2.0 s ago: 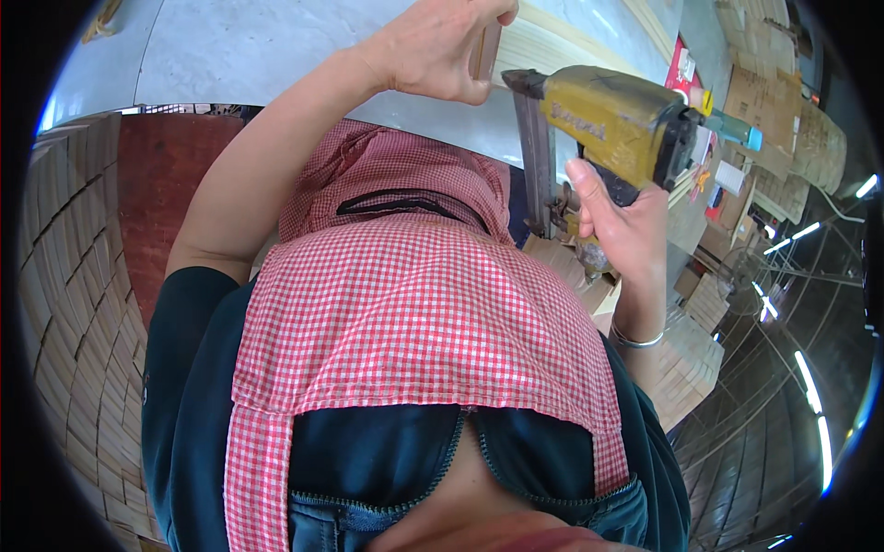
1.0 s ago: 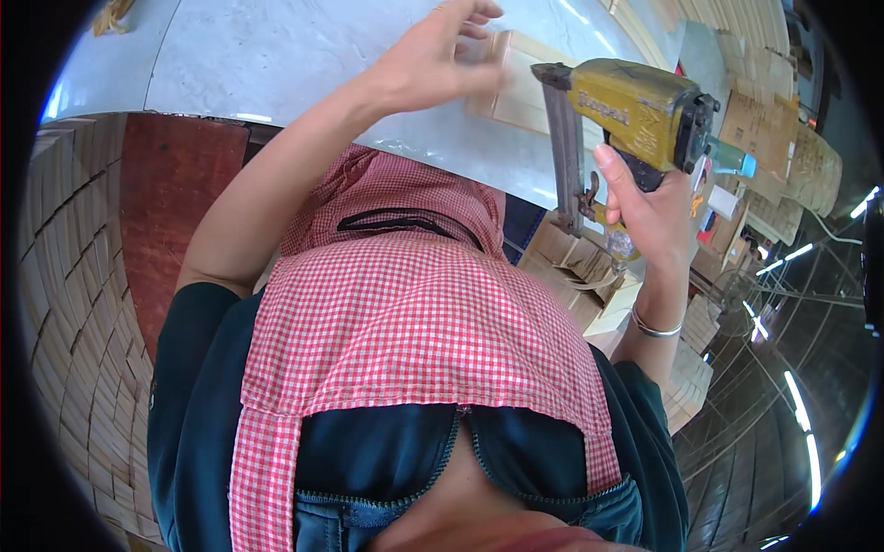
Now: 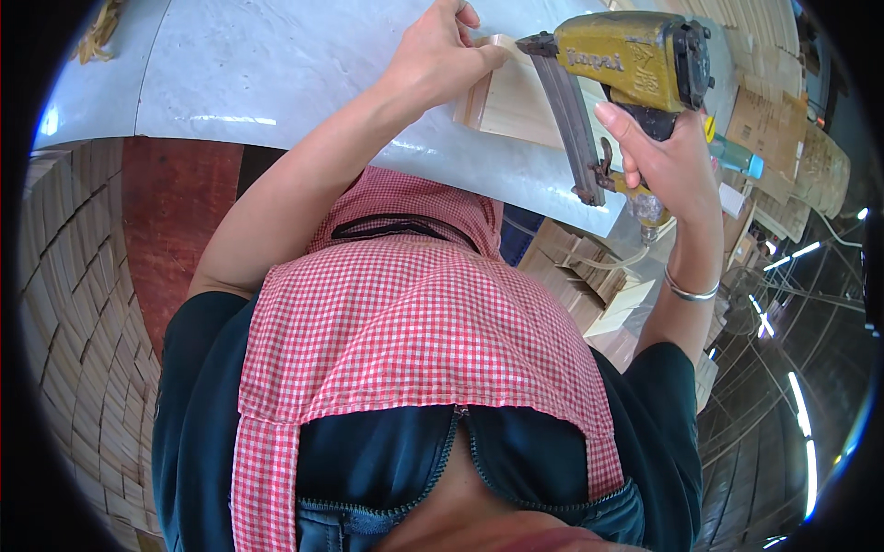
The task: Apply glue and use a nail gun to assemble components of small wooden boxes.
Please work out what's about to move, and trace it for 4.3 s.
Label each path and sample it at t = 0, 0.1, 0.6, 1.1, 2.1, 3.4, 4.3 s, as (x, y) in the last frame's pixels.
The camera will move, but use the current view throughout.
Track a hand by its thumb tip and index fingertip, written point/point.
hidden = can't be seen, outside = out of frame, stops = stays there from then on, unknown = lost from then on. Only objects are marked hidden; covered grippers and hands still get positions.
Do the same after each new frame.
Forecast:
yellow nail gun: (622, 80) (620, 80) (645, 130) (638, 120) (640, 187) hidden hidden
assembled wooden box: (518, 97) (518, 96) (515, 93) (509, 95) (330, 0) hidden (116, 506)
left hand: (498, 51)/(477, 33) (496, 54)/(475, 32) (522, 112)/(545, 85) (517, 115)/(543, 84) (254, 16)/(296, 5) unknown
right hand: (602, 116)/(607, 110) (600, 112)/(609, 108) (632, 146)/(634, 153) (622, 139)/(623, 147) (624, 207)/(643, 203) (525, 99)/(533, 84) (532, 80)/(535, 77)

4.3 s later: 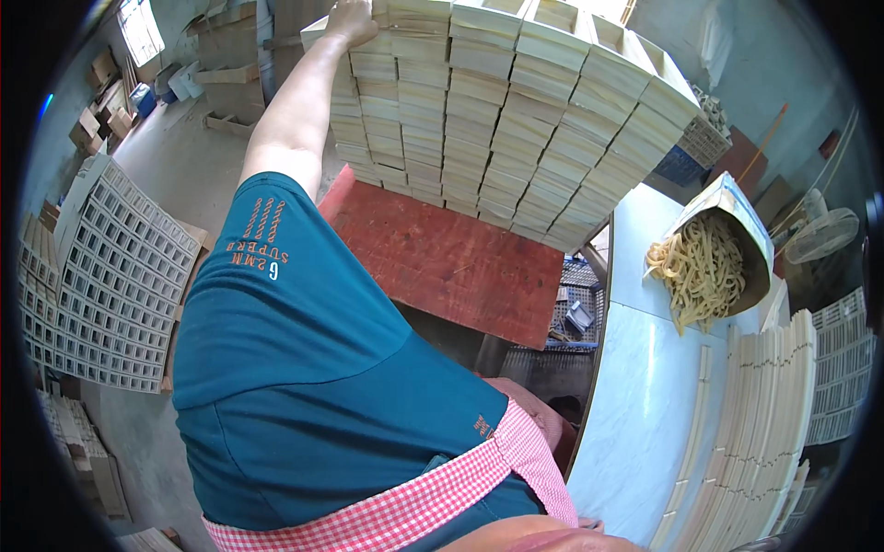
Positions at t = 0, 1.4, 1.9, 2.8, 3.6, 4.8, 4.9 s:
foldable wooden box frame: (695, 442) (695, 442) (677, 453) (660, 458) (619, 466) (627, 470) (630, 466)
left hand: (359, 16)/(362, 4) outside (669, 363)/(701, 370) (669, 382)/(674, 387) (641, 419)/(646, 415) (601, 429)/(651, 416) (600, 430)/(650, 416)
right hand: (595, 520)/(596, 522) (609, 536)/(623, 539) outside (605, 544)/(612, 540) (603, 480)/(608, 491) (606, 440)/(617, 424) (609, 440)/(621, 424)

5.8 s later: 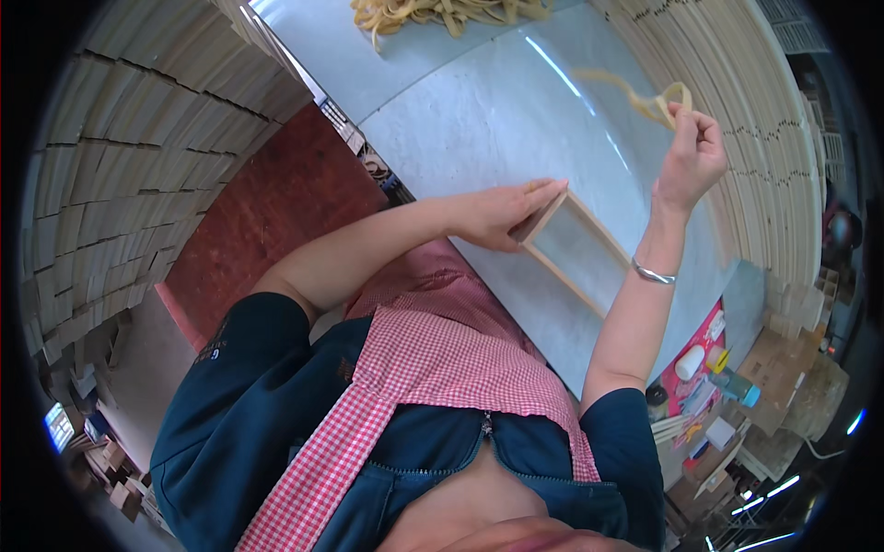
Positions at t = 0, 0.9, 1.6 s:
yellow rubber band: (649, 99) (602, 186) (571, 270)
right hand: (685, 108)/(678, 105) (557, 212)/(558, 209) (593, 336)/(600, 321)

